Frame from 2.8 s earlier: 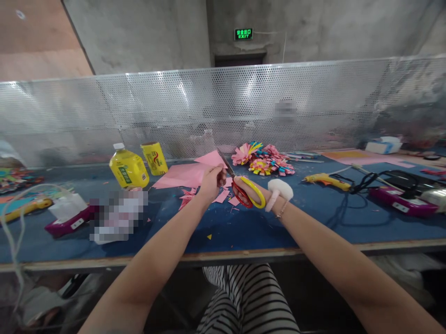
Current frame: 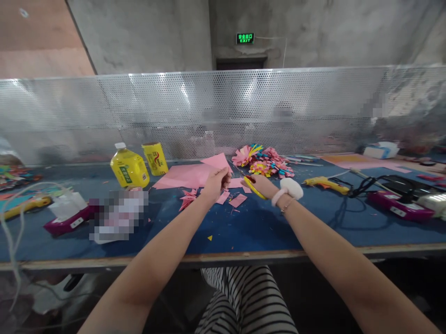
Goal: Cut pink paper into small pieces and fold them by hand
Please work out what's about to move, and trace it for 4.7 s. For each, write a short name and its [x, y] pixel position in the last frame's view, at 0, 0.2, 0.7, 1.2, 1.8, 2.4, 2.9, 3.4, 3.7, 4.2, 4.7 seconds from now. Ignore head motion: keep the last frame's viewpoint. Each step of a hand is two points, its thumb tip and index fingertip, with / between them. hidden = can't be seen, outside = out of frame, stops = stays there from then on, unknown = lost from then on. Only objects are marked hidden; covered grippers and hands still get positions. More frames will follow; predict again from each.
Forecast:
yellow and red scissors: [250, 184] [246, 184] [245, 185] [244, 185] [250, 185] [255, 193] stops
small pink paper sheet: [217, 163] [215, 163] [216, 163] [216, 162] [220, 165] [239, 183] [240, 182] [239, 180] [239, 178] [240, 176] [240, 173]
left hand: [230, 166]/[230, 174] [227, 164]/[230, 174] [228, 165]/[231, 174] [228, 164]/[230, 175] [232, 168]/[234, 176] [243, 189]/[239, 194] [240, 188]/[241, 195] [250, 191]/[247, 182] [241, 184]/[244, 176] [227, 181]/[236, 172] [231, 174]/[227, 169]
right hand: [239, 183]/[249, 187] [237, 181]/[241, 190] [238, 179]/[240, 193] [238, 178]/[240, 195] [240, 185]/[249, 191] [246, 176]/[242, 178] [247, 179]/[243, 177] [241, 181]/[239, 184] [247, 181]/[239, 178] [251, 174]/[242, 174] [251, 173]/[243, 172]

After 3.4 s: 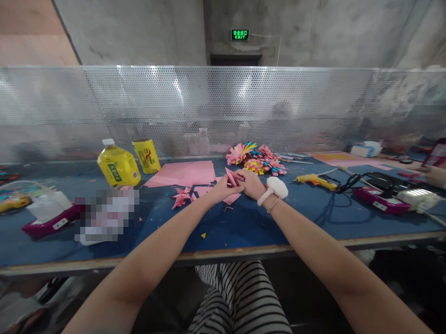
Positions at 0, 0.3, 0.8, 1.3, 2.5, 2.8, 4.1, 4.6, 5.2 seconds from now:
yellow and red scissors: [248, 191] [248, 191] [248, 191] [248, 191] [248, 191] [248, 191] [250, 182] stops
small pink paper sheet: [232, 178] [233, 176] [233, 174] [234, 171] [232, 168] [231, 172] [217, 174] [215, 169] [214, 169]
left hand: [244, 189]/[240, 180] [234, 182]/[237, 174] [220, 179]/[229, 170] [225, 172]/[221, 167] [228, 178]/[224, 162] [229, 175]/[228, 172] [219, 174]/[218, 170] [216, 169]/[214, 166] [214, 169]/[212, 167]
right hand: [234, 179]/[232, 182] [240, 179]/[233, 176] [244, 172]/[235, 172] [244, 171]/[236, 170] [235, 176]/[236, 158] [237, 171]/[238, 170] [239, 182]/[244, 186] stops

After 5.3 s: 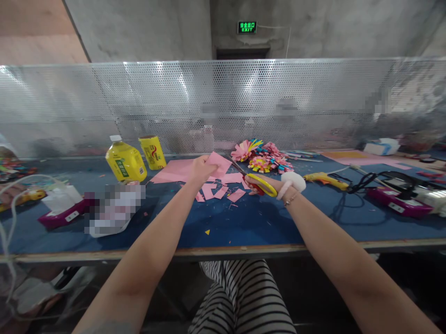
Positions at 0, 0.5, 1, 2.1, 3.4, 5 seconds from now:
yellow and red scissors: [254, 180] [253, 180] [252, 181] [251, 181] [250, 181] [248, 188]
small pink paper sheet: [219, 165] [220, 166] [220, 166] [219, 165] [219, 166] [235, 174]
right hand: [245, 180]/[248, 184] [245, 179]/[251, 186] [241, 181]/[250, 185] [241, 182]/[249, 186] [240, 182]/[250, 188] [236, 177]/[237, 179]

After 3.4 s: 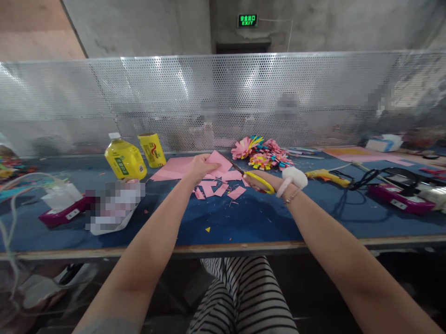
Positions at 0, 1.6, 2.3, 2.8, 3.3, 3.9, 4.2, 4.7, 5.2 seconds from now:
small pink paper sheet: [220, 163] [236, 171] [237, 167] [238, 166] [233, 167] [236, 165] stops
right hand: [241, 179]/[251, 185] [237, 174]/[238, 176] [240, 169]/[243, 173] [240, 169]/[242, 173] [237, 173]/[239, 172] [239, 168]/[240, 171] [242, 165]/[241, 168] [243, 163]/[247, 164] [242, 163]/[247, 166]

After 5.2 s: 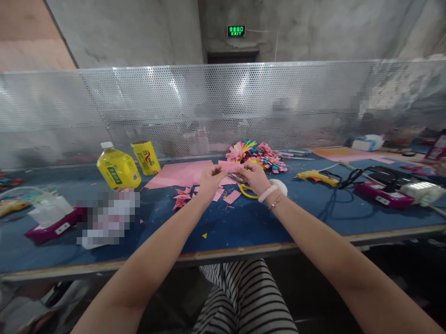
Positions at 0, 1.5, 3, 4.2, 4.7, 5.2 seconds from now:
right hand: [236, 168]/[241, 171] [238, 167]/[242, 162] [238, 166]/[240, 168] [234, 172]/[237, 172] [234, 174]/[239, 175] [228, 183]/[233, 184]

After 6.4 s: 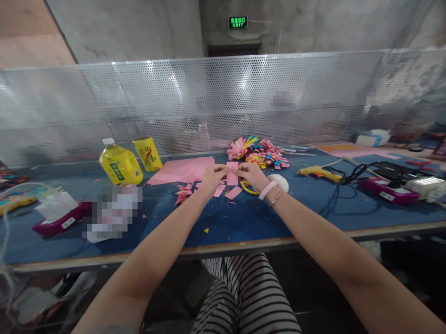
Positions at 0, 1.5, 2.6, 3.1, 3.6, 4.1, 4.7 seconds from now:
small pink paper sheet: [232, 173] [233, 171] [233, 173] [231, 176] [231, 174] [224, 175] [216, 167]
left hand: [232, 169]/[230, 170] [235, 171]/[232, 173] [234, 170]/[230, 180] [227, 166]/[225, 172] [231, 168]/[225, 176] [226, 169]/[224, 169] [219, 163]/[219, 166]
right hand: [231, 170]/[240, 175] [233, 169]/[239, 173] [235, 172]/[240, 175] [230, 175]/[238, 178] [233, 170]/[239, 177] [250, 187]/[253, 183] [236, 176]/[240, 185]

